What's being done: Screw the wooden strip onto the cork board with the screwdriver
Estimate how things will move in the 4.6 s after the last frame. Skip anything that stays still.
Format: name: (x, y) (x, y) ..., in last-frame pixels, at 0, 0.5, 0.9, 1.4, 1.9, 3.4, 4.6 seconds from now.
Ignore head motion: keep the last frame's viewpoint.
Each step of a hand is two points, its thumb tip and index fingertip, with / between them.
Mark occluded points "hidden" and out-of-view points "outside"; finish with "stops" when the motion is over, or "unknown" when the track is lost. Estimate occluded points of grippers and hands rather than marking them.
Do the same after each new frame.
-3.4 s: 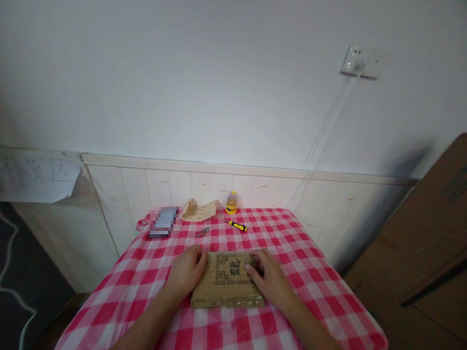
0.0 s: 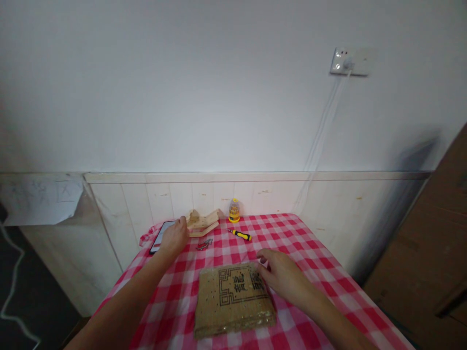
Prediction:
plastic-wrapped cork board with black print: (233, 297) (233, 297) (233, 297) (233, 297) (237, 295) (237, 264) (231, 256)
curved wooden strip with holes: (203, 230) (204, 240) (212, 239) (249, 257) (262, 272) (215, 262) (208, 257)
left hand: (183, 228)/(184, 225) (186, 237)/(185, 235) (203, 243)/(194, 244) (238, 285)/(227, 267) (218, 277)/(207, 289) (220, 265)/(224, 248) (214, 259)/(215, 246)
right hand: (258, 262)/(256, 262) (270, 272)/(265, 275) (278, 274)/(273, 278) (251, 241)/(251, 244) (258, 257)/(260, 264) (218, 250)/(215, 247) (244, 249)/(247, 238)

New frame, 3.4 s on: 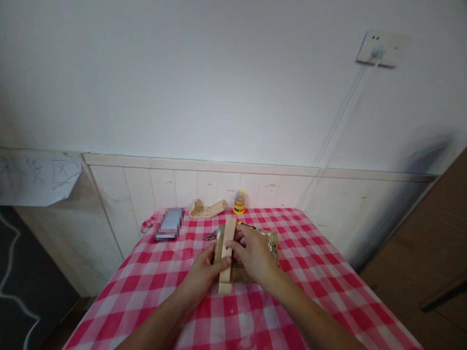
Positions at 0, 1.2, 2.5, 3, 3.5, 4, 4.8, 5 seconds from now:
plastic-wrapped cork board with black print: (247, 256) (242, 248) (238, 249) stops
curved wooden strip with holes: (228, 254) (218, 248) (225, 250) (219, 247) stops
left hand: (232, 257)/(233, 240) (224, 250)/(224, 237) (231, 254)/(223, 236) (225, 249)/(223, 240) (223, 248)/(222, 243) (226, 250)/(224, 241) stops
right hand: (228, 242)/(226, 239) (254, 241)/(256, 231) (254, 242)/(254, 235) stops

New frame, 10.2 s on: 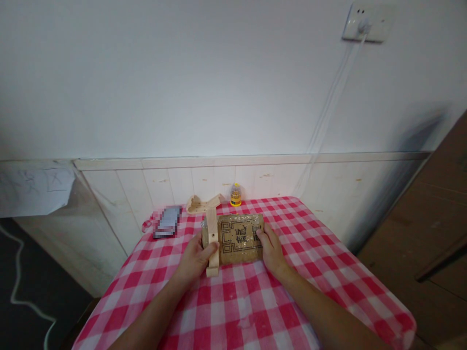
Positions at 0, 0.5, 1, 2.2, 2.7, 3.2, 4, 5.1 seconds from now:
curved wooden strip with holes: (213, 240) (213, 241) (215, 243) (222, 242) (223, 240) (220, 241) (253, 235) (217, 239)
left hand: (220, 240)/(218, 232) (219, 244)/(218, 231) (220, 246)/(220, 232) (226, 251)/(224, 226) (224, 250)/(224, 226) (227, 247)/(223, 230) (209, 229)/(217, 229) (215, 235)/(222, 227)
right hand: (257, 229)/(252, 225) (258, 229)/(252, 226) (257, 227)/(260, 210) (237, 224)/(238, 219) (235, 221)/(235, 217) (229, 219)/(225, 213) (258, 210)/(258, 207) (219, 216)/(214, 213)

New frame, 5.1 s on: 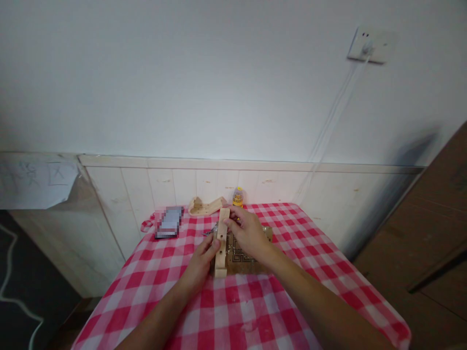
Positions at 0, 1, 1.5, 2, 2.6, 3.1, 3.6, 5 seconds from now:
curved wooden strip with holes: (222, 242) (218, 240) (219, 241) (220, 242) (220, 242) (220, 241) (220, 242) (221, 252)
left hand: (220, 239)/(226, 230) (225, 242)/(226, 232) (226, 245)/(227, 233) (227, 246)/(227, 232) (227, 245)/(227, 231) (226, 245)/(227, 232) (226, 246)/(227, 232) (229, 253)/(227, 230)
right hand: (226, 220)/(221, 217) (264, 219)/(265, 214) (259, 236)/(259, 227) (260, 237)/(260, 228) (252, 228)/(252, 212) (222, 224)/(222, 226) (223, 222)/(221, 217) (228, 241)/(221, 221)

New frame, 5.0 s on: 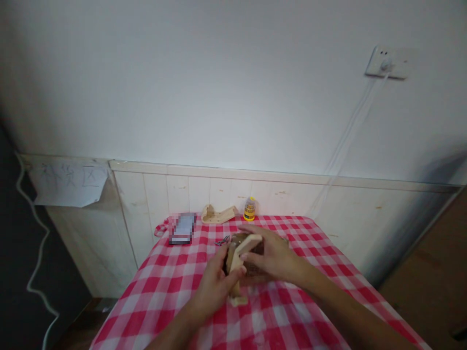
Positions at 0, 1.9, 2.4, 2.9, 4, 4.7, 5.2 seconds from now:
plastic-wrapped cork board with black print: (255, 262) (271, 289) (267, 288) (270, 289) (266, 288) (252, 260) (253, 261)
curved wooden strip with holes: (236, 264) (245, 271) (241, 267) (243, 268) (242, 266) (233, 252) (232, 254)
small dark screw: hidden hidden hidden hidden (226, 237) (257, 238) (236, 249)
left hand: (245, 266)/(242, 242) (250, 282)/(255, 270) (249, 277)/(253, 267) (250, 278)/(253, 270) (248, 274)/(252, 266) (241, 254)/(239, 241) (242, 255)/(239, 242)

